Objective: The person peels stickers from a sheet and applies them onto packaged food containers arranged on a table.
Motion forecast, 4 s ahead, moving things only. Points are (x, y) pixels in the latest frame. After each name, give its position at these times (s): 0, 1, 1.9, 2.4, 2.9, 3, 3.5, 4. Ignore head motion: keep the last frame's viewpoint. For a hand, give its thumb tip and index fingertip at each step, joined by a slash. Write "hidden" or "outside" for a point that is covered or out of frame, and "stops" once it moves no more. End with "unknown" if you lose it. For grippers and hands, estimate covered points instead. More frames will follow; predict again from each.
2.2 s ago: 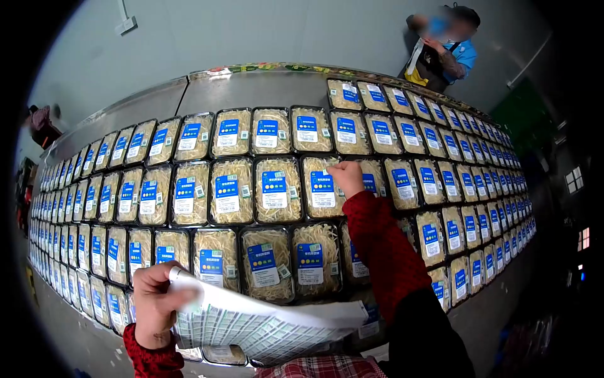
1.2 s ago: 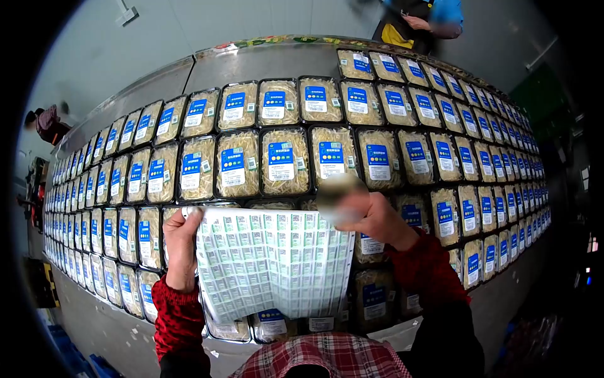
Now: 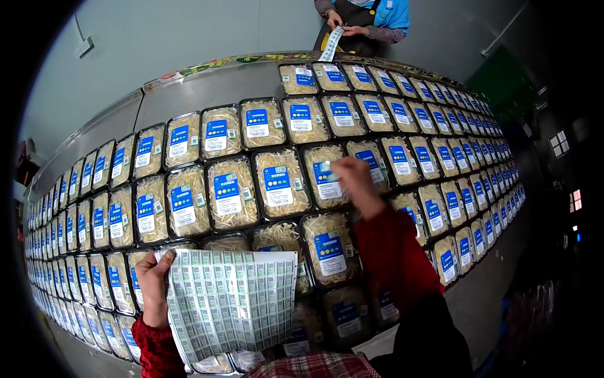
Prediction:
sheet of small green stickers: (233, 301) (281, 293) (338, 262) (318, 251) (239, 307) (220, 322) (141, 324) (130, 309)
left hand: (171, 252)/(172, 256) (215, 250)/(212, 254) (288, 221)/(285, 226) (268, 218)/(267, 216) (177, 286)/(175, 292) (158, 297)/(155, 305) (107, 292)/(110, 303) (101, 277)/(105, 281)
right hand: (332, 168)/(334, 174) (388, 147)/(398, 142) (427, 144)/(427, 135) (367, 199)/(358, 173) (280, 273)/(277, 261) (259, 285)/(259, 273) (135, 288)/(133, 279) (112, 266)/(111, 265)

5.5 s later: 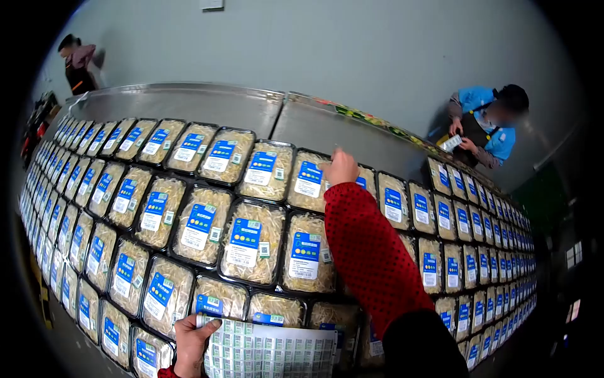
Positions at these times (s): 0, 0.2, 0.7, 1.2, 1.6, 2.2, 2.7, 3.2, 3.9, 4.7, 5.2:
sheet of small green stickers: (269, 354) (272, 354) (288, 358) (348, 348) (376, 327) (485, 338) (499, 327) (443, 320) (444, 325) (456, 318) (455, 319)
left hand: (218, 322)/(216, 325) (219, 321)/(216, 323) (224, 335)/(221, 320) (294, 325)/(293, 317) (343, 289)/(341, 286) (486, 322)/(484, 320) (503, 297)/(493, 308) (425, 284)/(424, 296) (419, 297)/(419, 303) (437, 293)/(436, 296) (438, 295)/(438, 299)
right hand: (325, 165)/(337, 161) (366, 167)/(373, 164) (379, 178)/(391, 165) (398, 192)/(399, 178) (393, 295)/(387, 277) (490, 320)/(490, 310) (506, 298)/(511, 293) (461, 213)/(458, 213) (454, 199)/(455, 202) (460, 208)/(465, 202) (481, 214)/(483, 208)

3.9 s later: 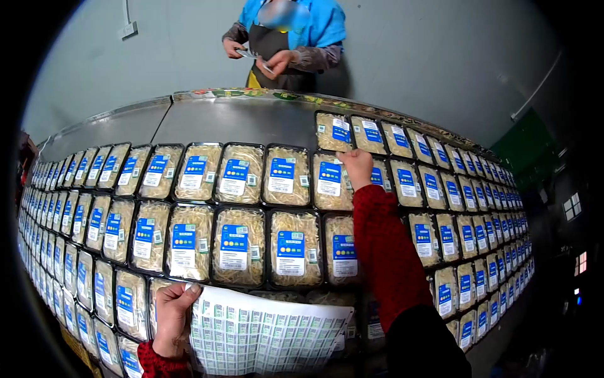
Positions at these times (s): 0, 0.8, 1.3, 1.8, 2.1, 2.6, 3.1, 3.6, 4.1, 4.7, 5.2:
sheet of small green stickers: (264, 335) (297, 329) (312, 329) (280, 351) outside outside hidden hidden outside (455, 373) (451, 325)
left hand: (197, 286)/(202, 294) (236, 287)/(237, 292) (251, 291)/(249, 296) (274, 314)/(268, 311) outside outside unknown
right hand: (338, 154)/(345, 158) (374, 165)/(381, 157) (414, 170)/(417, 161) (381, 194)/(377, 190) (322, 350)/(312, 336) unknown

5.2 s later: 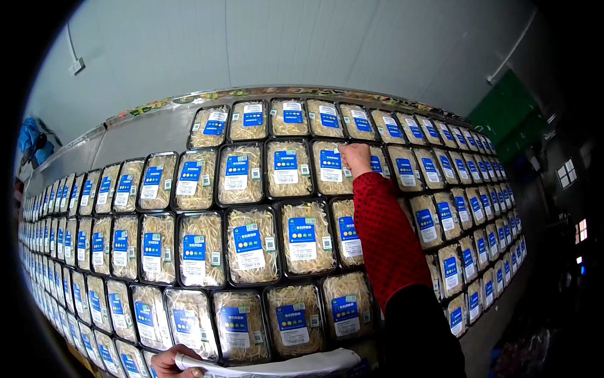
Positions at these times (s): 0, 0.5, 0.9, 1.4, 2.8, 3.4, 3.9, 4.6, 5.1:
sheet of small green stickers: (269, 367) (255, 328) (256, 331) (251, 336) (271, 332) (282, 322) (292, 340) (264, 356) (289, 352)
left hand: (202, 370)/(198, 365) (186, 308)/(185, 304) (186, 308)/(184, 297) (179, 312)/(177, 304) (207, 303)/(205, 301) (223, 299)/(220, 297) (228, 308)/(228, 304) (182, 338)/(179, 339) (211, 338)/(210, 337)
right hand: (340, 148)/(341, 152) (304, 217)/(302, 208) (309, 288)/(316, 289) (299, 297)/(305, 298) (379, 155)/(381, 158) (410, 156)/(413, 155) (393, 201)/(396, 192) (405, 212)/(409, 202) (438, 209)/(442, 200)

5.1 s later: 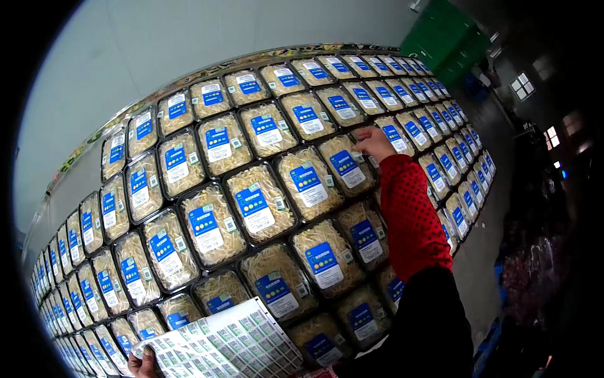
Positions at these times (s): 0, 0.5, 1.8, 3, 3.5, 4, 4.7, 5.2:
sheet of small green stickers: (222, 347) (236, 356) outside outside outside outside (270, 373) outside
left hand: (147, 347)/(148, 347) (159, 346)/(155, 341) outside outside outside outside outside outside
right hand: (355, 147)/(360, 136) (297, 190)/(293, 173) outside (331, 242)/(334, 240) (379, 219)/(384, 213) (403, 199)/(408, 186) (419, 178)/(416, 165) (376, 286)/(368, 269)

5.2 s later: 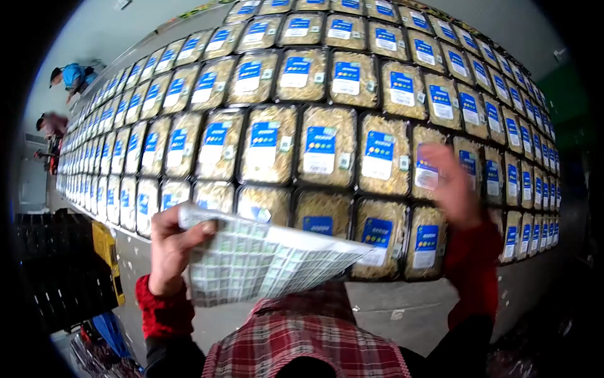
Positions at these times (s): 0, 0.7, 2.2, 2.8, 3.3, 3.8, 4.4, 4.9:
sheet of small green stickers: (264, 257) (232, 349) (257, 333) (289, 343) (366, 340) (439, 300) (450, 321) (485, 307)
left hand: (212, 226)/(210, 224) (221, 328)/(208, 335) (208, 293)/(204, 312) (240, 307)/(235, 322) (347, 314)/(336, 313) (441, 292)/(433, 287) (446, 315)/(437, 319) (479, 289)/(474, 286)
right hand: (419, 180)/(422, 151) (241, 329)/(234, 323) (340, 220)/(350, 221) (437, 226)/(451, 220) (478, 232)/(490, 218) (470, 261)/(473, 242) (507, 274)/(505, 274) (504, 228)/(508, 225)

